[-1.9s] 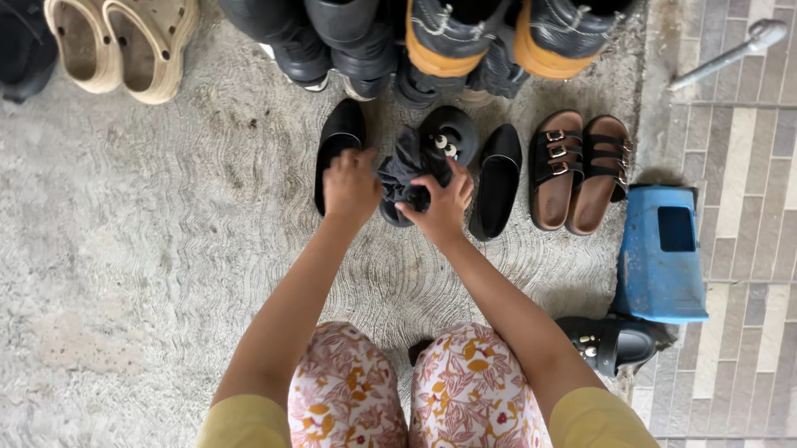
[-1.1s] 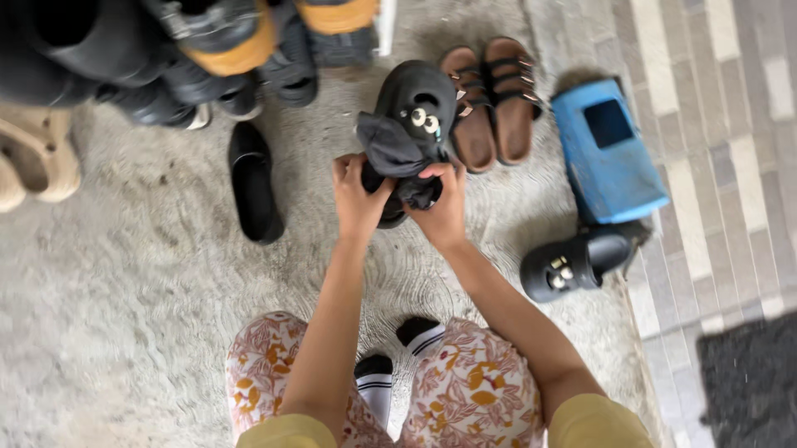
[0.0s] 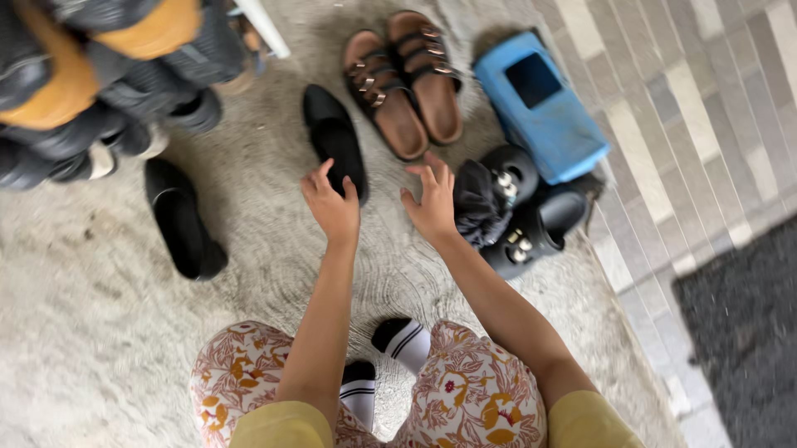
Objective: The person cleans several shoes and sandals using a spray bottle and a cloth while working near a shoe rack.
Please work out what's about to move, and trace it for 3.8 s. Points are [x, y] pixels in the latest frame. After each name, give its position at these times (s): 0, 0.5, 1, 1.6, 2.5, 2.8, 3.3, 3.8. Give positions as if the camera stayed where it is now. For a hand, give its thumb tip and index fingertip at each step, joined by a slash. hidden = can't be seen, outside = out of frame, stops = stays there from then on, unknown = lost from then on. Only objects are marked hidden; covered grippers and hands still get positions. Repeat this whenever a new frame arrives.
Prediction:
black low-heeled shoe: [334, 141] [338, 149] [297, 174] [211, 308] outside outside outside outside
left hand: [345, 178]/[328, 161] [332, 212]/[307, 208] [293, 236]/[265, 232] outside unknown
right hand: [404, 191]/[409, 169] [345, 209]/[339, 195] [304, 234]/[302, 213] outside unknown

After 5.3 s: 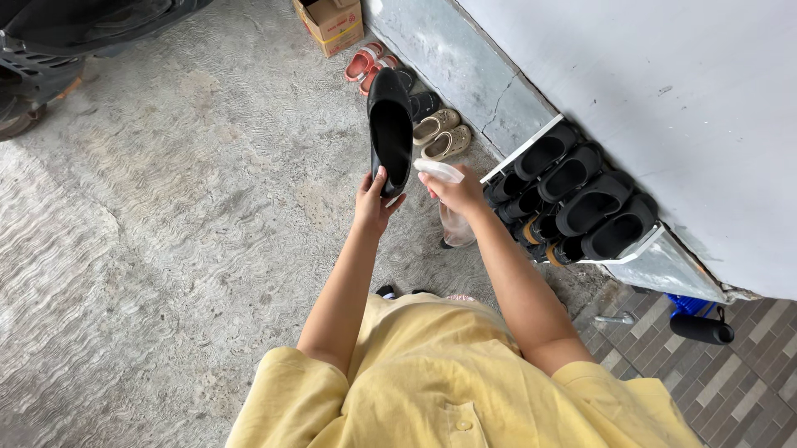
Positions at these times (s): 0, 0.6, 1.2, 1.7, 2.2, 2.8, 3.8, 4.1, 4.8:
black low-heeled shoe: [390, 131] [379, 123] [399, 154] [408, 182] [390, 152] [381, 172] [414, 163] [482, 176] [541, 176]
clear spray bottle: [450, 203] [439, 196] [460, 176] [467, 184] [441, 192] [440, 199] [479, 196] [543, 211] [582, 217]
left hand: [381, 169]/[384, 167] [377, 168]/[388, 167] [386, 175]/[377, 144] [386, 176]/[376, 167] [367, 171]/[357, 165] [354, 176]/[350, 180] [410, 185]/[411, 195] [472, 194]/[465, 201] [528, 188]/[518, 193]
right hand: [421, 176]/[424, 183] [411, 174]/[428, 157] [451, 169]/[455, 158] [450, 171]/[463, 160] [417, 171]/[426, 164] [418, 177]/[425, 167] [491, 166]/[493, 179] [562, 189]/[563, 197] [570, 208]/[596, 200]

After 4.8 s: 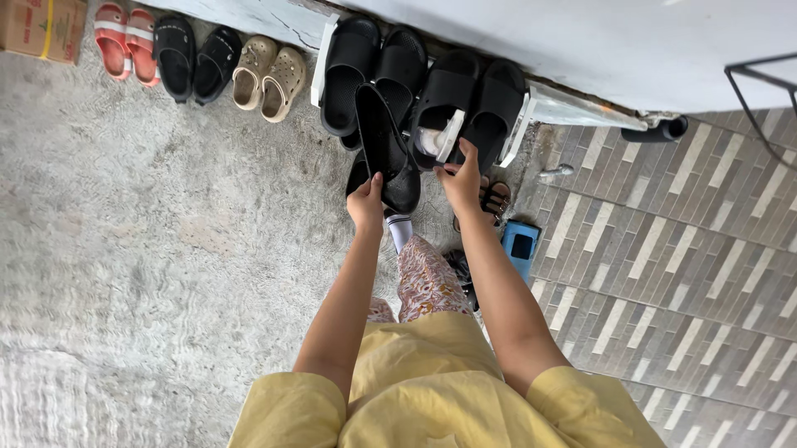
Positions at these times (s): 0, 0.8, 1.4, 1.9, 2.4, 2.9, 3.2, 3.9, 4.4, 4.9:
dark grey cloth: hidden [495, 265] [472, 277] [476, 283] [494, 313] [466, 317] [444, 309] [429, 294] [438, 264] [437, 264]
black low-heeled shoe: [387, 147] [451, 245] [457, 253] [448, 251] [463, 288] [465, 300] [444, 308] [434, 291] [419, 315] [402, 308]
left hand: [378, 175]/[376, 178] [435, 258]/[428, 265] [447, 254]/[438, 257] [439, 254]/[429, 253] [454, 292]/[442, 287] [442, 299]/[435, 291] [416, 305]/[413, 300] [403, 310]/[401, 302] [401, 325]/[400, 320] [379, 332]/[379, 327]
right hand: [436, 168]/[460, 139] [476, 279]/[492, 274] [461, 280]/[479, 271] [469, 286]/[479, 286] [487, 326]/[500, 316] [448, 342]/[468, 318] [431, 336]/[440, 324] [421, 320]/[429, 303] [439, 276]/[446, 259] [428, 246]/[441, 233]

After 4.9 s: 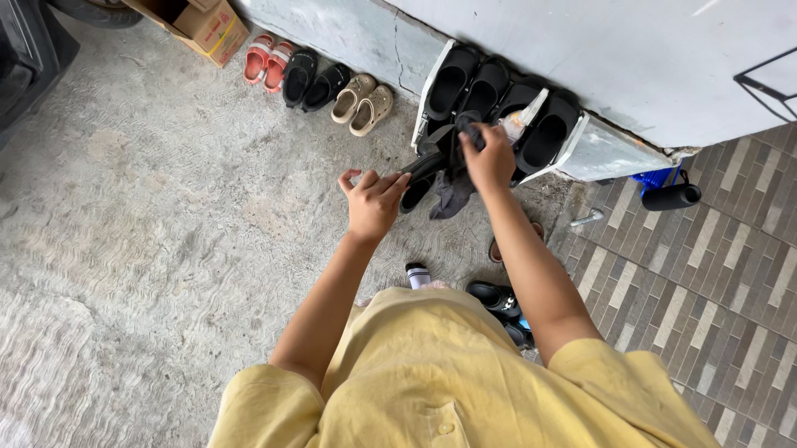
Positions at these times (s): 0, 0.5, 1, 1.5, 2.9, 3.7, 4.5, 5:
dark grey cloth: [458, 168] [471, 161] [474, 145] [450, 188] [452, 149] [433, 145] [410, 181] [469, 142]
black low-heeled shoe: [430, 159] [440, 156] [440, 159] [436, 171] [424, 179] [408, 181] [426, 146] [421, 166]
left hand: [402, 184]/[405, 174] [406, 179]/[405, 169] [428, 177]/[415, 137] [427, 180]/[421, 156] [419, 196]/[410, 162] [387, 174]/[391, 178] [383, 161]/[391, 165] [394, 183]/[392, 167]
right hand: [458, 134]/[470, 129] [474, 153]/[489, 129] [462, 161]/[476, 142] [440, 165]/[453, 151] [436, 152]/[453, 146] [453, 122]/[454, 134] [401, 197]/[412, 179] [457, 143]/[475, 138]

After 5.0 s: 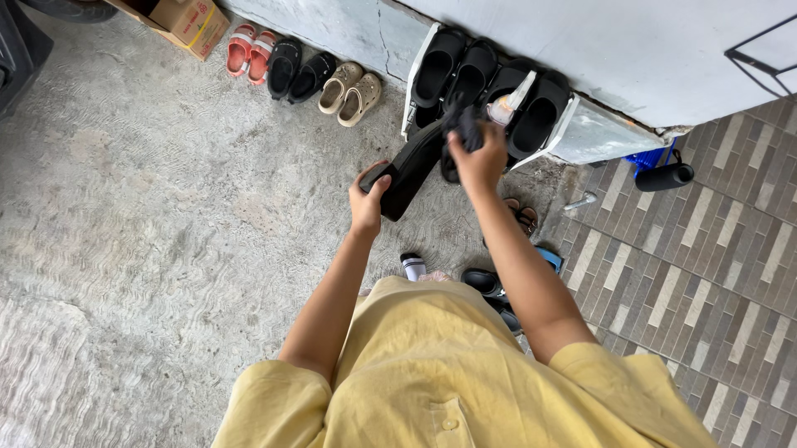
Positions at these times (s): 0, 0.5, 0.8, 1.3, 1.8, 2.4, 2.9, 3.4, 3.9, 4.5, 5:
dark grey cloth: [463, 134] [468, 138] [488, 132] [498, 131] [505, 124] [486, 155] [499, 142] [484, 131] [428, 131] [416, 154] [429, 156]
black low-heeled shoe: [416, 162] [417, 164] [421, 166] [421, 167] [422, 163] [424, 147] [443, 153] [424, 159] [402, 171] [369, 140] [374, 139]
left hand: [389, 180]/[387, 163] [386, 181]/[389, 165] [379, 183]/[385, 172] [369, 187]/[389, 180] [373, 187]/[398, 182] [378, 180]/[408, 175] [396, 180]/[426, 179] [390, 164]/[393, 158] [388, 138]/[386, 136] [333, 118]/[346, 109] [342, 124]/[385, 125]
right hand: [451, 136]/[469, 130] [455, 138]/[475, 138] [486, 123]/[501, 124] [488, 126]/[509, 122] [499, 127]/[518, 123] [484, 156]/[492, 140] [467, 155]/[477, 138] [448, 148]/[470, 135] [411, 151]/[439, 114] [402, 173]/[419, 151] [421, 157]/[437, 139]

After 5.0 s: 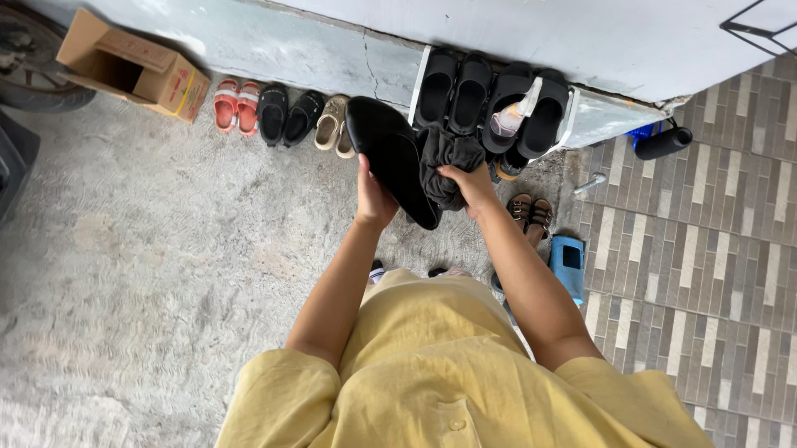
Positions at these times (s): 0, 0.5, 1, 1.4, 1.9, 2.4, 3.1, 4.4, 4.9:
dark grey cloth: [448, 165] [437, 186] [449, 195] [450, 192] [466, 157] [462, 161] [446, 202] [475, 170] [466, 182]
black low-heeled shoe: [392, 161] [420, 168] [438, 168] [442, 172] [440, 144] [434, 145] [425, 143] [473, 143] [466, 139]
left hand: [361, 153]/[400, 145] [388, 160]/[430, 159] [407, 163]/[436, 157] [415, 161]/[449, 160] [427, 155]/[425, 137] [412, 153]/[420, 126] [391, 139]/[432, 137] [423, 169]/[415, 179] [417, 163]/[426, 170]
right hand: [442, 169]/[452, 147] [443, 212]/[431, 185] [451, 212]/[448, 177] [449, 209]/[447, 179] [462, 145]/[494, 139] [468, 154]/[488, 140] [444, 215]/[438, 191] [436, 195]/[457, 181] [450, 193]/[462, 153]

